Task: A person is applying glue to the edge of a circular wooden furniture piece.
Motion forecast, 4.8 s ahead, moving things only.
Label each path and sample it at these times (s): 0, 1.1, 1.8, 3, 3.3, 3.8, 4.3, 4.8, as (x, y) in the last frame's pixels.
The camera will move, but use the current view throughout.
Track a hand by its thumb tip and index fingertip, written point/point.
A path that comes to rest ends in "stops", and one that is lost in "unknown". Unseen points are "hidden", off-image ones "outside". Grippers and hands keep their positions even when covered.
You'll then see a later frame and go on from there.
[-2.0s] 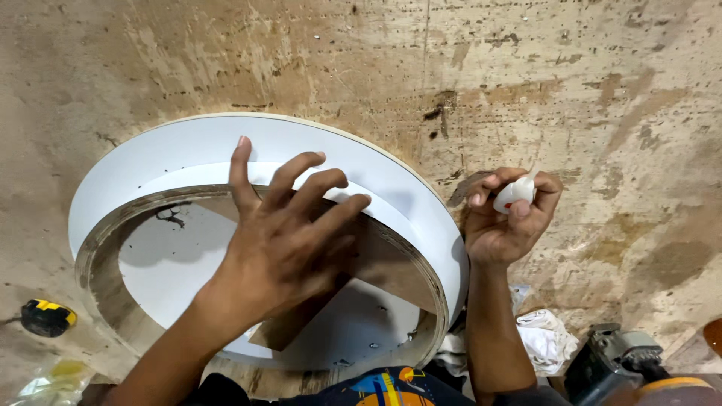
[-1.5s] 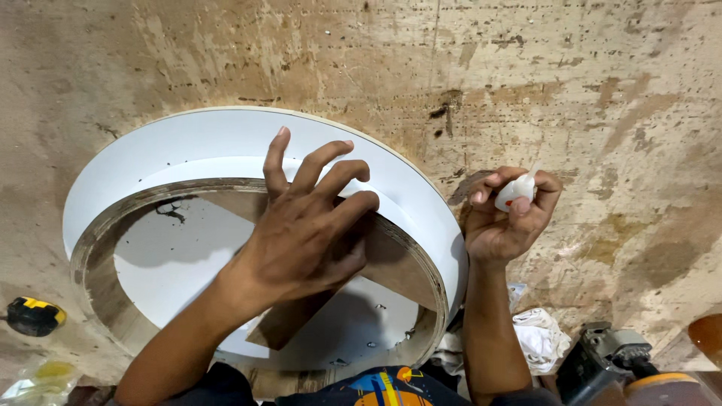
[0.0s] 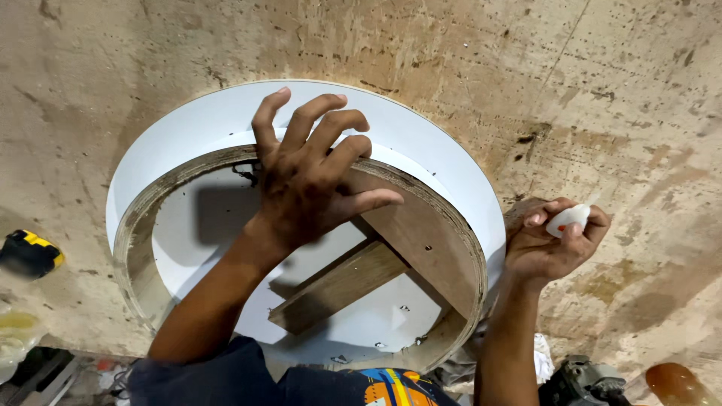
small white glue bottle: (569, 220) (451, 208) (435, 233) (436, 237) (439, 237) (447, 239) (465, 241) (565, 222)
right hand: (574, 224)/(582, 217) (445, 209)/(455, 194) (428, 220)/(436, 219) (426, 223)/(437, 222) (429, 223)/(442, 218) (435, 225)/(448, 225) (450, 238)/(471, 226) (571, 231)/(582, 220)

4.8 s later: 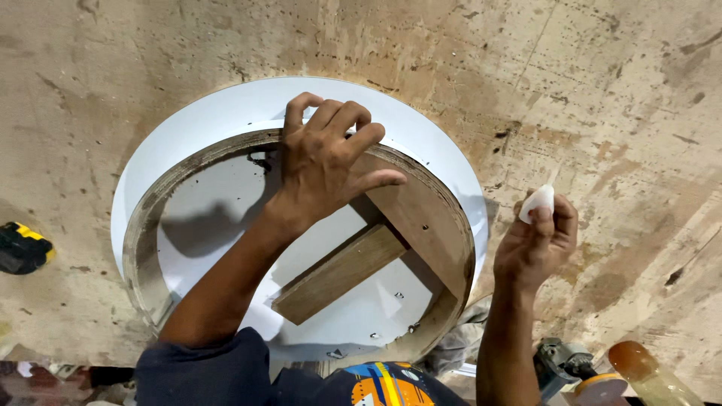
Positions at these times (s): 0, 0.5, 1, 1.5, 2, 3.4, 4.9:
small white glue bottle: (538, 203) (558, 188) (435, 131) (411, 114) (422, 113) (554, 103) (554, 106)
left hand: (413, 181)/(374, 138) (405, 178)/(369, 134) (404, 177)/(370, 135) (407, 172)/(369, 133) (408, 173)/(372, 129) (415, 174)/(373, 137) (409, 175)/(398, 158)
right hand: (544, 209)/(552, 201) (561, 188)/(575, 174) (433, 140)/(446, 128) (415, 126)/(422, 109) (426, 122)/(436, 107) (553, 111)/(563, 104) (553, 111)/(560, 106)

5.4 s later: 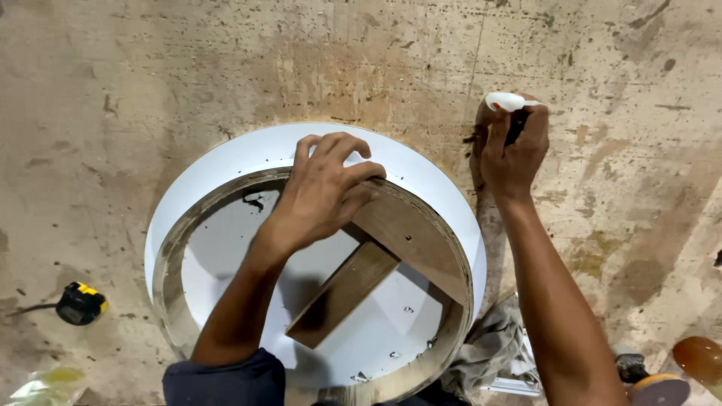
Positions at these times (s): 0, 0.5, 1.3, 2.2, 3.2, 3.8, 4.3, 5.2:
small white glue bottle: (507, 101) (510, 109) (517, 376) outside outside outside hidden hidden
left hand: (373, 198)/(380, 179) (381, 232)/(345, 184) (399, 382)/(392, 379) (348, 371)/(346, 372) outside outside (149, 374)/(149, 367) (208, 390)/(199, 393)
right hand: (507, 109)/(515, 108) (514, 120)/(518, 111) (513, 385)/(510, 379) outside outside outside outside outside

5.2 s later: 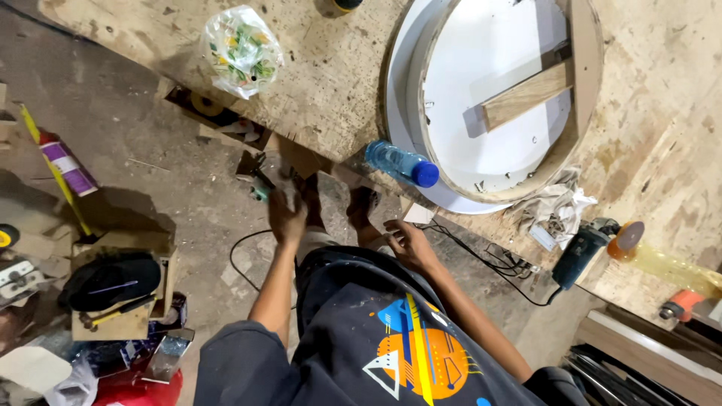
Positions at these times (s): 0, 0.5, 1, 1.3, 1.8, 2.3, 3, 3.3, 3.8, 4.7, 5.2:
dirty beige rag: (544, 201) (544, 201) (553, 184) (550, 198) (422, 253) (317, 127) (342, 113) (349, 81) (341, 103) (347, 80) (361, 40)
blue plastic bottle with blue cap: (400, 164) (400, 164) (400, 164) (400, 164) (400, 164) (403, 160) (424, 139) (424, 139) (426, 152) (423, 154) (428, 141)
left hand: (297, 192)/(286, 192) (386, 220)/(385, 217) (371, 233)/(370, 218) (444, 250)/(445, 246) (430, 234)/(428, 223) (362, 101)/(350, 96) (408, 57)/(415, 48) (416, 22)/(424, 20) (407, 51)/(413, 45) (424, 23)/(426, 20) outside
right hand: (388, 236)/(386, 225) (474, 223)/(472, 220) (559, 188)/(583, 189) (567, 209)/(569, 210) (438, 242)/(434, 226) (375, 168)/(428, 129) (415, 132)/(427, 126) (417, 136)/(428, 129) (408, 154)/(428, 144) (407, 155)/(426, 146) (418, 139)/(429, 131)

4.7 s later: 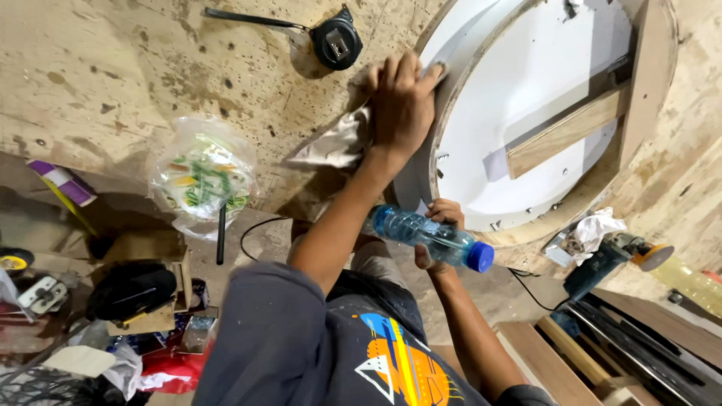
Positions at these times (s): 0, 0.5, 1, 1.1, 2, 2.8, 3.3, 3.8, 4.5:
dirty beige rag: (341, 141) (355, 89) (327, 193) (330, 187) (414, 251) (481, 272) (524, 256) (493, 281) (434, 256)
blue plastic bottle with blue cap: (430, 237) (436, 239) (433, 246) (436, 251) (527, 338) (561, 348) (572, 342) (568, 342) (563, 341)
left hand: (434, 77)/(437, 72) (462, 23)/(470, 24) (406, 138)/(413, 133) (411, 130)/(419, 121) (460, 238)/(457, 234) (524, 229)/(543, 209) (544, 236)/(540, 226) (496, 260)/(514, 244) (453, 254)/(471, 239)
right hand: (411, 247)/(433, 223) (423, 244)/(437, 223) (416, 261)/(434, 230) (419, 264)/(436, 234) (512, 341)/(524, 325) (553, 344)/(563, 337) (564, 338)/(573, 332) (561, 336)/(567, 332) (550, 336)/(563, 330)

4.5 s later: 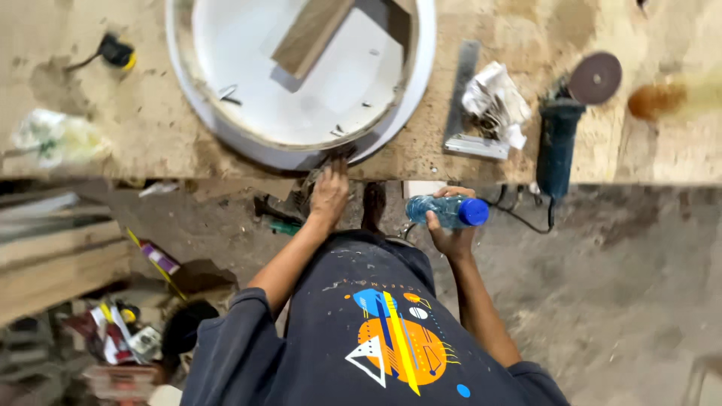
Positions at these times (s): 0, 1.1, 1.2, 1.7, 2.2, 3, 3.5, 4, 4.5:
dirty beige rag: (310, 186) (244, 170) (251, 196) (256, 177) (373, 122) outside (437, 30) outside outside
blue plastic bottle with blue cap: (447, 211) (323, 189) (293, 185) (308, 171) (473, 49) outside stops
left hand: (341, 182)/(344, 158) (226, 125)/(218, 103) (240, 150)/(234, 133) (272, 189)/(280, 164) (352, 98)/(360, 91) outside outside outside outside
right hand: (426, 210)/(446, 199) (297, 194)/(320, 177) (275, 189)/(292, 171) (286, 174)/(311, 155) (454, 48)/(478, 40) outside (424, 1)/(426, 1) outside outside

